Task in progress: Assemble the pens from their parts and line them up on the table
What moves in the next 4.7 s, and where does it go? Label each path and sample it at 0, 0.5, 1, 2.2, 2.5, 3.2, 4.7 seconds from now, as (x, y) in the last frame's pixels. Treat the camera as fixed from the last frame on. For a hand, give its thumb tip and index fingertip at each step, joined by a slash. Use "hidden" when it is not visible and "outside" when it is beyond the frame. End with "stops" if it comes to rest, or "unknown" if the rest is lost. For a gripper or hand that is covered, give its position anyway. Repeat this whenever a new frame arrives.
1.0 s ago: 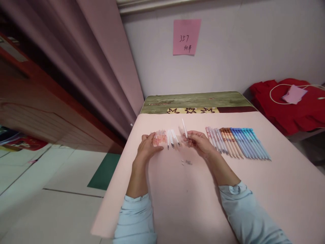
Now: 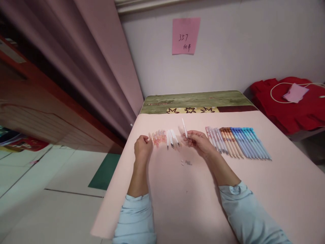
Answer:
pale pink pen grip with white refill: (186, 134) (185, 134) (176, 143) (174, 139) stops
pink patterned pen barrel: (150, 138) (150, 138) (159, 130) (160, 131) stops
left hand: (151, 141)/(149, 140) (152, 143)/(150, 143) (162, 132)/(162, 131) (165, 133)/(163, 133) (166, 132)/(164, 133) (166, 133)/(165, 134) (167, 134)/(166, 134)
right hand: (187, 136)/(186, 137) (186, 137)/(186, 137) (179, 149)/(178, 148) (176, 143)/(177, 140) (179, 136)/(179, 146) (175, 141)/(177, 143) (175, 141)/(177, 145)

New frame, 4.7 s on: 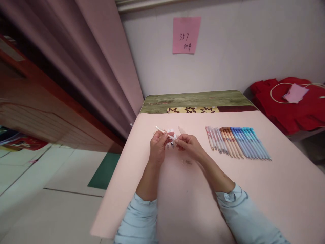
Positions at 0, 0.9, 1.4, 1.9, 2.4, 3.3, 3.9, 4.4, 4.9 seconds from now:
pale pink pen grip with white refill: (174, 139) (192, 138) (209, 141) (209, 142) stops
pink patterned pen barrel: (161, 131) (185, 128) (206, 131) stops
white pen refill: hidden (167, 137) (167, 137) (167, 137) (167, 137) (170, 137) (171, 139) (172, 140) (153, 132)
pale pink pen grip: hidden (181, 131) (181, 131) (181, 131) (181, 131) (181, 133) (180, 131) (179, 132) (176, 139)
left hand: (168, 133)/(167, 134) (159, 131)/(160, 136) (150, 134)/(149, 136) (154, 137)/(151, 138) (169, 145)/(166, 148) (169, 148)/(168, 151) (179, 141)/(176, 145) (183, 143)/(181, 147) (160, 131)/(160, 135)
right hand: (175, 141)/(177, 144) (191, 137)/(192, 139) (208, 139)/(211, 140) (195, 137)/(198, 140) (187, 142)/(187, 144) (190, 142)/(189, 142) (181, 134)/(181, 135) (180, 136)/(180, 136) (180, 142)/(179, 142)

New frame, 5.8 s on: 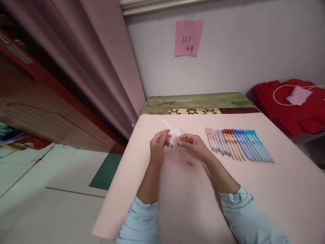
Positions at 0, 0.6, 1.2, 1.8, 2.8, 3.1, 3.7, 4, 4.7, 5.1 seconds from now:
white pen refill: (170, 129) (184, 127) (182, 127) (182, 128) (170, 139) (171, 139) hidden hidden hidden hidden
pale pink pen grip: (176, 138) (185, 133) (184, 134) (184, 134) (177, 144) (177, 144) (176, 138) stops
pink patterned pen barrel: (156, 138) (156, 138) (155, 137) (153, 139) (157, 130) (160, 132) stops
left hand: (165, 133)/(168, 132) (161, 142)/(156, 143) (157, 141)/(155, 142) (153, 145)/(152, 144) (162, 132)/(161, 133) (164, 133)/(163, 132) (167, 133)/(166, 133) stops
right hand: (179, 144)/(178, 141) (185, 136)/(186, 134) (185, 136)/(186, 135) (184, 137)/(185, 135) (178, 148)/(178, 148) (179, 148)/(178, 147) (179, 140)/(181, 139) (180, 137)/(180, 142) (177, 141)/(179, 141) (178, 140)/(179, 142)

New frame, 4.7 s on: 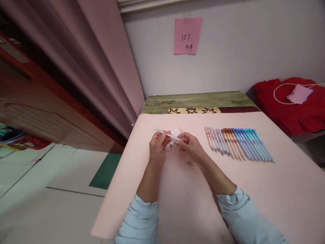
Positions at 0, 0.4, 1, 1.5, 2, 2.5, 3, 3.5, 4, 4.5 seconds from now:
pale pink pen grip: (176, 138) (176, 138) (175, 138) (175, 139) (177, 138) (209, 141) (208, 143) stops
pink patterned pen barrel: (160, 131) (160, 131) (162, 131) (161, 130) (170, 128) (206, 131) (204, 133) stops
pink patterned pen barrel: (157, 138) (157, 138) (157, 138) (157, 138) (157, 138) (157, 138) (157, 138) (156, 139) (152, 135) (150, 134)
left hand: (166, 133)/(165, 133) (166, 133)/(165, 133) (166, 133)/(165, 133) (167, 133)/(165, 135) (173, 135)/(170, 133) (152, 134)/(151, 135) (160, 142)/(154, 142) (157, 148)/(155, 143) (156, 138)/(154, 135) (155, 136)/(153, 136)
right hand: (176, 141)/(178, 141) (177, 140)/(178, 142) (178, 137)/(177, 143) (175, 138)/(175, 146) (176, 140)/(178, 142) (209, 141)/(211, 142) (201, 139)/(205, 142) (183, 145)/(180, 144) (185, 143)/(183, 143) (189, 142)/(188, 143)

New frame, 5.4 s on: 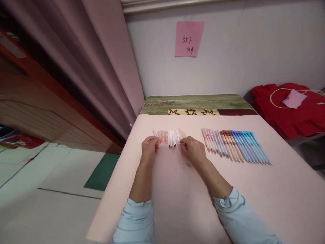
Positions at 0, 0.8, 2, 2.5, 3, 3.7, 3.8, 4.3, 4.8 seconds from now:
left hand: (160, 138)/(157, 139) (161, 139)/(160, 139) (163, 141)/(162, 139) (162, 141)/(162, 138) (164, 142)/(164, 139) (165, 142)/(164, 139) (165, 142)/(165, 139) (164, 141)/(164, 139) (167, 143)/(165, 140)
right hand: (184, 144)/(181, 144) (182, 144)/(179, 144) (181, 145)/(182, 148) (182, 145)/(182, 145) (182, 144)/(179, 143) (181, 145)/(178, 142) (181, 146)/(177, 142) (182, 146)/(182, 147) (184, 147)/(185, 149)

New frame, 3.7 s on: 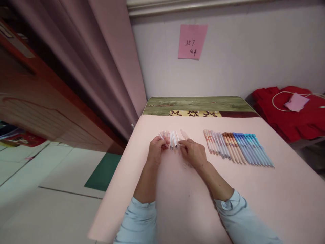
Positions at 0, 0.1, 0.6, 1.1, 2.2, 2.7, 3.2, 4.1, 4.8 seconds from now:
pink patterned pen barrel: (162, 137) (162, 137) (162, 137) (163, 138) (164, 141) (160, 140) (155, 139) (158, 138) (158, 133)
white pen refill: (177, 138) (177, 138) (178, 139) (178, 141) (179, 142) (177, 139) (159, 134) (169, 129) (177, 132)
pale pink pen grip: (183, 134) (183, 134) (183, 134) (183, 134) (183, 134) (184, 136) (179, 141) (178, 138) (181, 138)
left hand: (167, 142)/(167, 139) (167, 142)/(167, 139) (167, 141)/(166, 139) (169, 143)/(168, 140) (173, 140)/(171, 143) (174, 146)/(173, 148) (166, 134)/(164, 140) (169, 136)/(169, 134) (156, 131)/(162, 129)
right hand: (184, 146)/(180, 143) (183, 146)/(179, 143) (184, 146)/(184, 147) (186, 147)/(187, 149) (191, 141)/(191, 144) (189, 143)/(189, 145) (182, 144)/(181, 143) (181, 142)/(179, 141) (183, 141)/(182, 140)

